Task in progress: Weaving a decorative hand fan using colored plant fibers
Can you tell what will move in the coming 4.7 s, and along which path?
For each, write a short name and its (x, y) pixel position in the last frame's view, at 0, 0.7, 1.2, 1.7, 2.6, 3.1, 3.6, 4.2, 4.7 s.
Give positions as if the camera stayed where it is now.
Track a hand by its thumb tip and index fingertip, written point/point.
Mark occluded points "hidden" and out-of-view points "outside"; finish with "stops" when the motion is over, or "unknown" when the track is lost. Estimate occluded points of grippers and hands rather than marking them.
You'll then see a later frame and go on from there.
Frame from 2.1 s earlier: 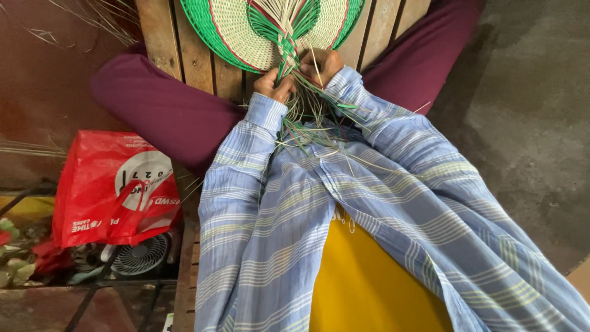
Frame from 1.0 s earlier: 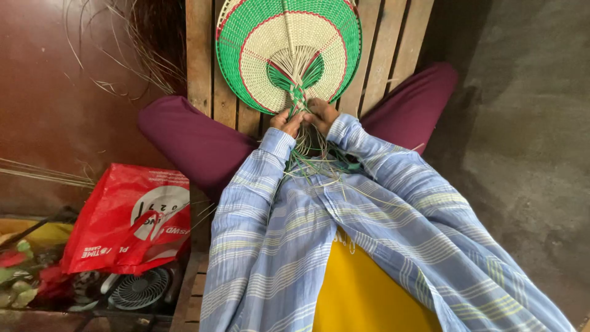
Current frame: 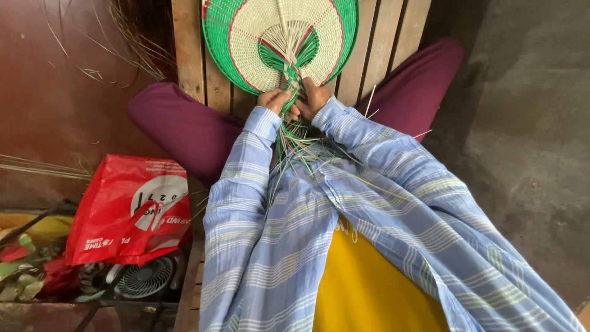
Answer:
green and cream woven hand fan: (282, 32) (281, 33) (280, 34) (274, 40) (276, 38) (274, 42) stops
left hand: (297, 93)/(296, 101) (288, 95)/(286, 90) (293, 88)/(291, 86) (313, 124)/(308, 104) (285, 91)/(283, 89) (284, 94)/(284, 98) (280, 88)/(277, 93) (282, 85)/(284, 94) (281, 83)/(285, 92)
right hand: (294, 101)/(301, 86) (296, 90)/(298, 86) (292, 87)/(298, 87) (287, 87)/(295, 88) (290, 87)/(298, 87) (290, 96)/(299, 82) (287, 101)/(299, 82) (289, 94)/(295, 79) (291, 88)/(296, 79)

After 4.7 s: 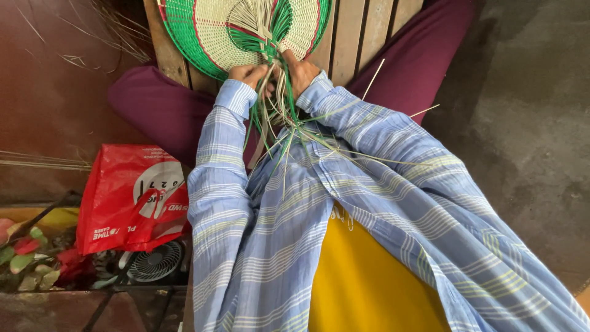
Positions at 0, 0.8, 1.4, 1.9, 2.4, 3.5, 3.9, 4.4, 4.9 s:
left hand: (266, 64)/(271, 74) (264, 69)/(266, 74) (294, 100)/(290, 100) (263, 73)/(265, 75) (272, 52)/(275, 58) (283, 62)/(272, 85) (273, 85)/(268, 92) (277, 73)/(268, 68) (281, 74)/(274, 73)
right hand: (276, 69)/(282, 59) (271, 64)/(284, 69) (277, 81)/(279, 69) (277, 70)/(281, 68) (278, 70)/(282, 69) (293, 74)/(290, 77) (289, 82)/(286, 83) (289, 78)/(289, 82) (295, 79)/(288, 77)

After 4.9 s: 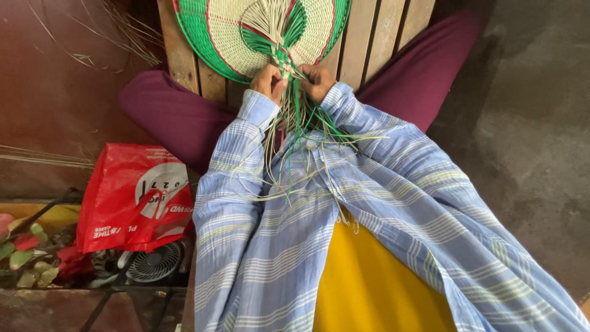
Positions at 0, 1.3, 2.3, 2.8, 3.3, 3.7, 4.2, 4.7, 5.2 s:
green and cream woven hand fan: (265, 22) (266, 30) (264, 29) (264, 24) (262, 25) (259, 24) (250, 20) (250, 10) outside
left hand: (287, 78)/(280, 76) (289, 93)/(282, 89) (286, 85)/(287, 90) (285, 83)/(281, 81) (281, 80)/(283, 88) (279, 77)/(281, 87) (281, 76)/(278, 85) (281, 70)/(279, 74) (288, 69)/(280, 79)
right hand: (300, 83)/(293, 81) (296, 92)/(299, 75) (293, 91)/(300, 87) (264, 64)/(265, 77) (299, 70)/(288, 74) (289, 81)/(295, 76) (272, 79)/(268, 74) (283, 68)/(278, 61) (298, 69)/(303, 68)

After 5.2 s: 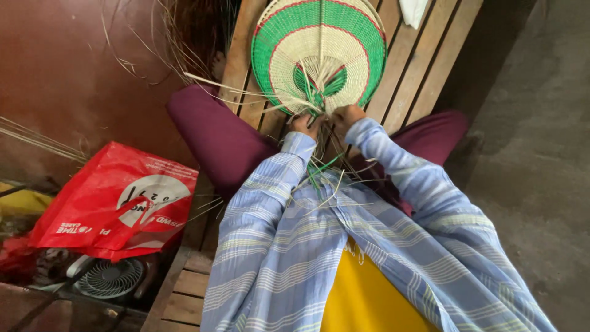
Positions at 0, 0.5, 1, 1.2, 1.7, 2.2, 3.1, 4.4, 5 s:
green and cream woven hand fan: (318, 55) (318, 53) (319, 56) (316, 55) (316, 66) (315, 71) stops
left hand: (324, 115)/(314, 122) (321, 115)/(315, 122) (321, 121)/(318, 131) (319, 126)/(313, 118) (317, 126)/(314, 127) (318, 124)/(315, 128) (313, 118)/(311, 120) (303, 115)/(301, 121) (307, 115)/(310, 116)
right hand: (330, 117)/(334, 118) (317, 146)/(316, 146) (310, 141)/(321, 149) (324, 104)/(330, 111) (323, 118)/(324, 119) (320, 116)/(325, 121) (319, 127)/(320, 123) (317, 118)/(324, 115) (314, 108)/(326, 120)

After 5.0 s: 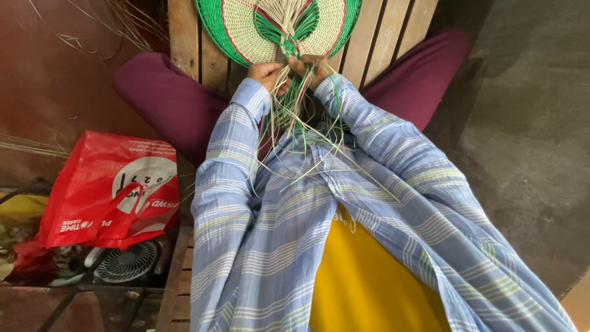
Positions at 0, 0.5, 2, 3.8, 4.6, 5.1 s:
green and cream woven hand fan: (280, 14) (277, 18) (291, 25) (295, 28) (293, 31) (297, 34)
left hand: (284, 69)/(288, 70) (296, 85)/(294, 92) (303, 82)/(295, 88) (257, 7)/outside unknown
right hand: (290, 61)/(306, 73) (290, 64)/(308, 70) (304, 88)/(305, 88) (295, 114)/(304, 86) (302, 101)/(298, 79) (302, 100)/(298, 83)

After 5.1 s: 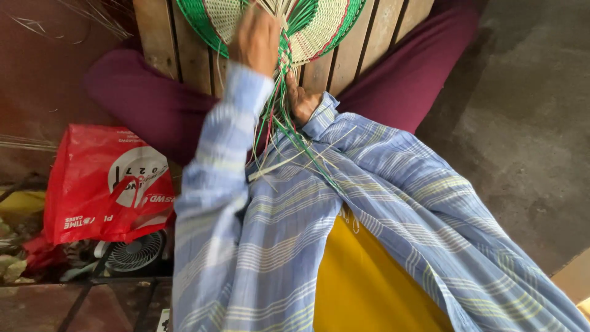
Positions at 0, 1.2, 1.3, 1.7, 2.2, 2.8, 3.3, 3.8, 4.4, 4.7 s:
green and cream woven hand fan: (286, 16) outside outside outside outside hidden outside outside outside outside
right hand: (295, 91)/(290, 74) (338, 37)/(337, 36) (346, 27)/(337, 36) (363, 11)/(350, 23) outside (131, 158)/(18, 68) (147, 152)/(84, 129) (161, 196)/(106, 184) (170, 218)/(128, 214) outside

